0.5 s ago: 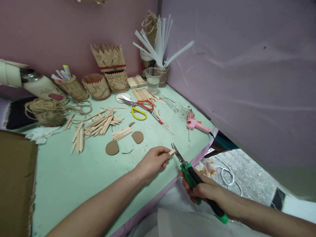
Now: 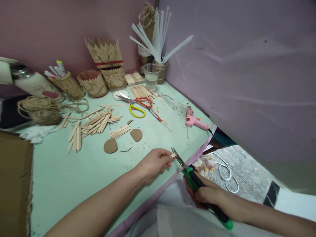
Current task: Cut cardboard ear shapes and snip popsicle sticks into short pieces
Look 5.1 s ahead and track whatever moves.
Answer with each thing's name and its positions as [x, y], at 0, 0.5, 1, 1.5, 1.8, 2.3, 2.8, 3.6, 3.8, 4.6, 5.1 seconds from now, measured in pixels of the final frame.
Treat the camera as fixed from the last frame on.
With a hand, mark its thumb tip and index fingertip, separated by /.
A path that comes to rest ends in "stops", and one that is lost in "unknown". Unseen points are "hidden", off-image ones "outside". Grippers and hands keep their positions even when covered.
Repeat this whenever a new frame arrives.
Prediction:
green and black pruning shears: [192, 176] [197, 161] [179, 140] [179, 140] [179, 140] [179, 141] [178, 140] [178, 141] [178, 140] [179, 153] [186, 170]
wooden popsicle stick: [172, 156] [167, 152] [119, 125] hidden hidden hidden hidden hidden hidden hidden hidden
wooden popsicle stick: hidden hidden hidden hidden hidden hidden hidden [97, 120] [103, 113] [146, 132] [166, 151]
left hand: [178, 155]/[174, 161] [173, 147]/[173, 152] [116, 124]/[120, 124] [110, 127]/[115, 127] [65, 120]/[69, 118] [80, 134]/[84, 133] unknown
right hand: [198, 198]/[195, 191] [199, 180]/[191, 170] [177, 148]/[171, 142] [177, 147]/[171, 142] [177, 147]/[171, 143] [176, 148]/[170, 144] [176, 149]/[172, 145] [177, 147]/[170, 144] [177, 147]/[170, 143] [179, 169]/[171, 156] [191, 189]/[183, 180]

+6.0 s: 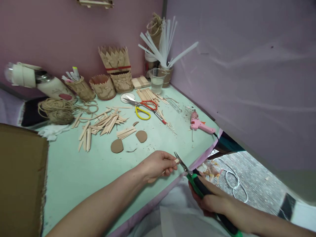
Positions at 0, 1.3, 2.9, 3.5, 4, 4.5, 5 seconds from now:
green and black pruning shears: [196, 182] [190, 169] [189, 174] [189, 174] [194, 182] [193, 156] [172, 134]
wooden popsicle stick: [175, 161] [170, 142] [171, 155] [171, 155] [176, 163] [164, 147] [117, 116]
left hand: [182, 164]/[178, 166] [163, 142]/[160, 145] [178, 153]/[175, 161] [179, 155]/[174, 161] [185, 162]/[179, 170] [171, 148]/[168, 146] [120, 116]/[119, 115]
right hand: [204, 205]/[195, 195] [193, 186]/[190, 182] [194, 193]/[188, 183] [195, 194]/[191, 187] [203, 205]/[195, 196] [193, 174]/[185, 163] [176, 140]/[165, 134]

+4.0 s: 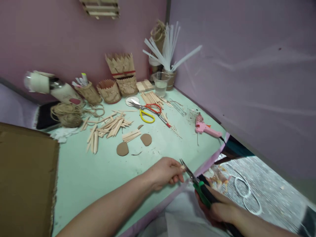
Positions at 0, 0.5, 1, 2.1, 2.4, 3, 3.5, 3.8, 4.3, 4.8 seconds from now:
green and black pruning shears: [201, 188] [199, 161] [177, 138] [174, 139] [174, 139] [174, 140] [174, 140] [174, 140] [177, 145] [184, 164]
wooden popsicle stick: [182, 168] [169, 150] [123, 120] [124, 126] hidden hidden hidden hidden hidden hidden
wooden popsicle stick: hidden hidden hidden hidden hidden hidden [89, 132] [95, 123] [136, 130] [150, 137]
left hand: [191, 167]/[184, 175] [176, 153]/[173, 150] [126, 119]/[125, 119] [123, 127]/[127, 126] [61, 116]/[62, 113] [87, 137]/[84, 136] [93, 135]/[90, 133] [100, 125]/[98, 124] [141, 134]/[139, 130] [158, 142]/[157, 147]
right hand: [210, 214]/[201, 203] [199, 179]/[190, 168] [181, 144]/[170, 138] [180, 143]/[168, 141] [180, 143]/[168, 141] [180, 143]/[167, 140] [180, 143]/[167, 141] [180, 143]/[167, 141] [179, 155]/[169, 150] [187, 181]/[178, 168]

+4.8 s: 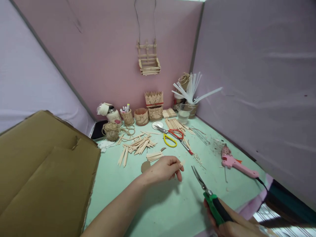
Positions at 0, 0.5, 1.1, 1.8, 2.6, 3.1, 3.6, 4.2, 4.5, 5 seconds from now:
green and black pruning shears: [211, 200] [215, 203] [216, 207] [217, 211] [221, 219] outside [218, 183] [207, 174] stops
wooden popsicle stick: [176, 160] [187, 170] [193, 177] [195, 183] [199, 190] [216, 214] [183, 168] [159, 148] [157, 151] hidden
left hand: [184, 166]/[182, 171] [191, 172]/[189, 177] [198, 177]/[195, 184] [201, 184]/[199, 192] [204, 191]/[203, 199] [226, 216]/[222, 224] [188, 169]/[190, 170] [158, 150]/[160, 146] [155, 151]/[160, 147] [131, 142]/[133, 141]
right hand: [216, 224]/[204, 205] [220, 227]/[206, 208] [223, 230]/[219, 224] [224, 236]/[222, 232] outside outside [219, 196]/[208, 186] [213, 182]/[200, 174] stops

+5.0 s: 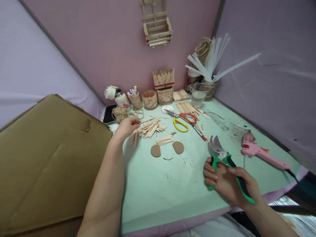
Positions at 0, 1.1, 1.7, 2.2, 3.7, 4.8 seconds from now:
green and black pruning shears: [222, 161] [221, 162] [221, 162] [221, 161] [223, 163] [240, 196]
wooden popsicle stick: hidden hidden hidden hidden [176, 127] [212, 164]
left hand: [140, 126]/[141, 124] [133, 138]/[133, 138] [134, 134]/[133, 134] [141, 117]/[140, 115] [180, 134]/[182, 129] [220, 167]/[215, 172]
right hand: [229, 167]/[213, 160] [227, 168]/[212, 160] [229, 168]/[212, 160] [226, 167]/[211, 160] [227, 173]/[211, 165] [249, 219]/[232, 202]

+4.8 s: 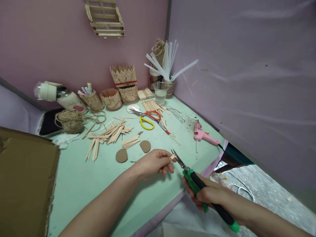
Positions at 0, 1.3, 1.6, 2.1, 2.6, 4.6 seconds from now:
green and black pruning shears: [192, 178] [206, 181] [199, 177] [197, 175] [197, 176] [187, 172]
wooden popsicle stick: [172, 157] [176, 169] [174, 149] [177, 157] [171, 161] [129, 132]
left hand: [177, 158]/[175, 164] [185, 159]/[184, 167] [169, 146]/[166, 147] [174, 158]/[175, 155] [178, 158]/[176, 160] [130, 138]/[131, 139]
right hand: [197, 196]/[187, 186] [211, 199]/[207, 193] [205, 196]/[197, 189] [201, 195]/[194, 188] [200, 192]/[197, 190] [186, 183]/[180, 177]

